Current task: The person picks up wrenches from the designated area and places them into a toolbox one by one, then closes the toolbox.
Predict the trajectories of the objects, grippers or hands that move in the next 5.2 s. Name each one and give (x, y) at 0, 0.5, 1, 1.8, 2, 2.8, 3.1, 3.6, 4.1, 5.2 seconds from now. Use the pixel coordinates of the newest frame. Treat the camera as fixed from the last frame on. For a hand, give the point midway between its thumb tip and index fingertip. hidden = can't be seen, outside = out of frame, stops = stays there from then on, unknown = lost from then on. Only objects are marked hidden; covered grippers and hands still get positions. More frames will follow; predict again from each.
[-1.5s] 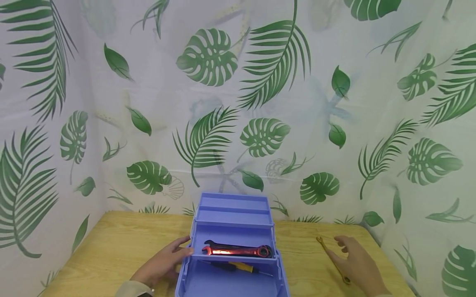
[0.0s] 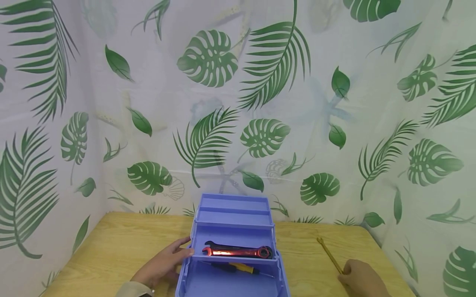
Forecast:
gold wrench: (334, 261) (332, 260) (327, 257) (319, 256) (319, 254) (299, 239) (285, 240) (257, 240) (245, 242) (245, 245)
right hand: (341, 267) (344, 268) (340, 262) (332, 259) (333, 259) (312, 242) (298, 239) (275, 237) (265, 235) (294, 226)

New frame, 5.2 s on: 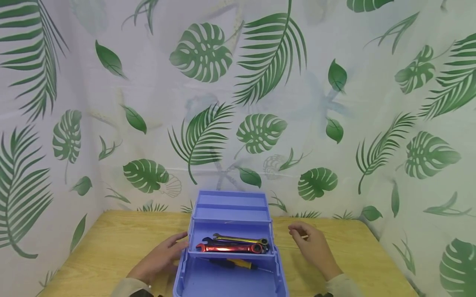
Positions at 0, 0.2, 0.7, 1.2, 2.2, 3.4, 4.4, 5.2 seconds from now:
purple toolbox with white lid and pink handle: (231, 249) (231, 249) (231, 249) (231, 249) (234, 251) (234, 256) (240, 240) (242, 235)
left hand: (200, 229) (197, 225) (201, 223) (203, 224) (206, 219) (201, 221) (213, 227) (222, 227)
right hand: (292, 222) (295, 223) (280, 228) (277, 228) (280, 224) (289, 222) (284, 229) (272, 245)

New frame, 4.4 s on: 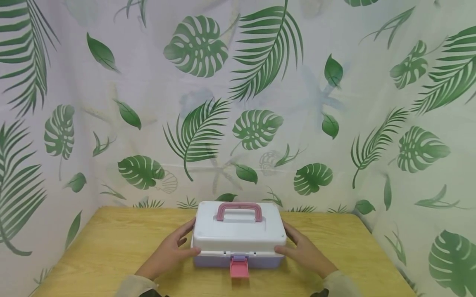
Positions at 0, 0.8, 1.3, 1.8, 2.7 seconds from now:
left hand: (210, 225) (220, 224) (224, 229) stops
right hand: (281, 225) (270, 241) (253, 265) (252, 242) (246, 243)

